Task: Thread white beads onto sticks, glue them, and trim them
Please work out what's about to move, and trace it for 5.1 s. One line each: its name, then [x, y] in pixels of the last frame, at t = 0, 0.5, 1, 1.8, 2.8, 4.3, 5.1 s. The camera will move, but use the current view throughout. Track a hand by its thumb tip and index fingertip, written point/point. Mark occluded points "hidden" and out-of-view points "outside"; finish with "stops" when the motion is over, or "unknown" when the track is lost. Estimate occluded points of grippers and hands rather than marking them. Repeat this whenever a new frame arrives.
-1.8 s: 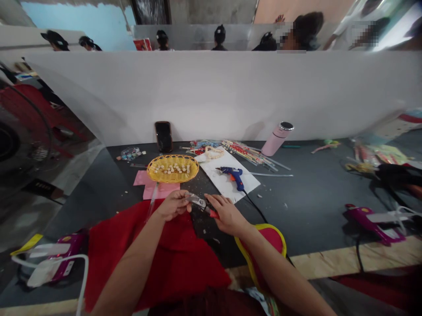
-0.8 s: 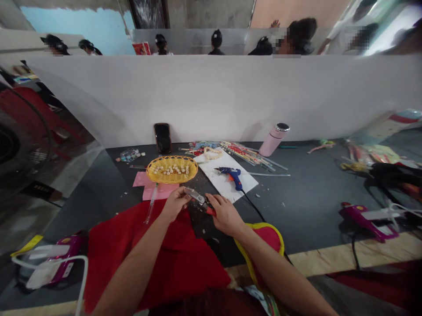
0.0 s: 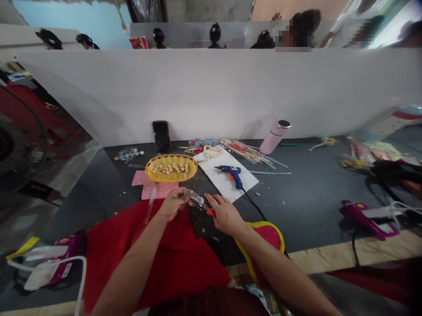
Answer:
red-handled cutting shears: [206, 206] [205, 207] [204, 208] hidden [269, 204] stops
left hand: [192, 197]/[189, 197] [191, 198]/[186, 198] [187, 203]/[185, 201] [192, 198]/[191, 199] [194, 198]/[194, 200] [190, 196]/[191, 198] [193, 197]/[195, 190]

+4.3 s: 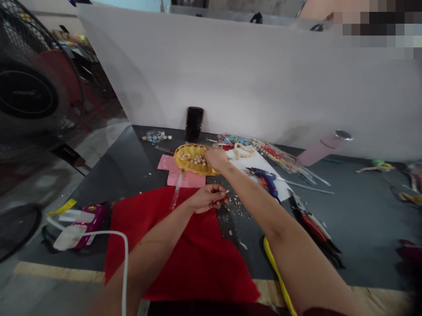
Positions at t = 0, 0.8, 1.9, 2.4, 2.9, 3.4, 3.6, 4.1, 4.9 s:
short thin wooden stick: [226, 192] [227, 191] [228, 192] [241, 206] [241, 207] stops
left hand: [228, 193]/[224, 195] [229, 194]/[230, 187] [230, 195]/[229, 189] [244, 209]/[240, 207] [243, 209]/[239, 212] stops
right hand: [206, 154]/[205, 156] [245, 205]/[239, 205] [237, 210]/[233, 209] [248, 207]/[244, 206] [248, 209]/[242, 208] stops

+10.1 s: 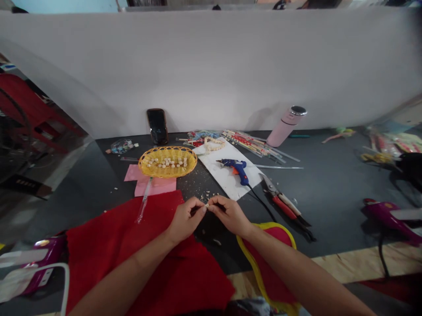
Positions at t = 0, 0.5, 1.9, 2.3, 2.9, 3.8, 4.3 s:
red-handled cutting shears: [286, 205] [286, 205] [284, 203] [298, 204] [234, 191] [211, 201] [211, 203]
short thin wooden stick: [206, 206] [206, 207] [203, 199] [203, 198] [192, 190] stops
left hand: [205, 208]/[204, 211] [205, 208]/[205, 212] [203, 202]/[202, 203] [202, 202]/[201, 201] [193, 193]/[194, 193] stops
right hand: [209, 206]/[208, 208] [209, 206]/[208, 208] [282, 206]/[284, 207] [296, 203]/[297, 204] [231, 205]/[223, 191] [223, 213]/[212, 204] [222, 215]/[210, 206]

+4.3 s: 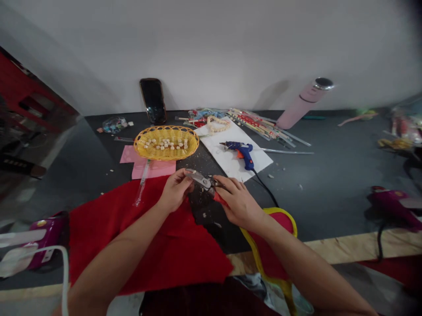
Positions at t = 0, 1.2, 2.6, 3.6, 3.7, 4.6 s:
left hand: [194, 176]/[192, 177] [195, 181]/[192, 184] [196, 183]/[192, 187] [197, 185]/[198, 187] stops
right hand: [224, 200]/[212, 191] [228, 201]/[213, 179] stops

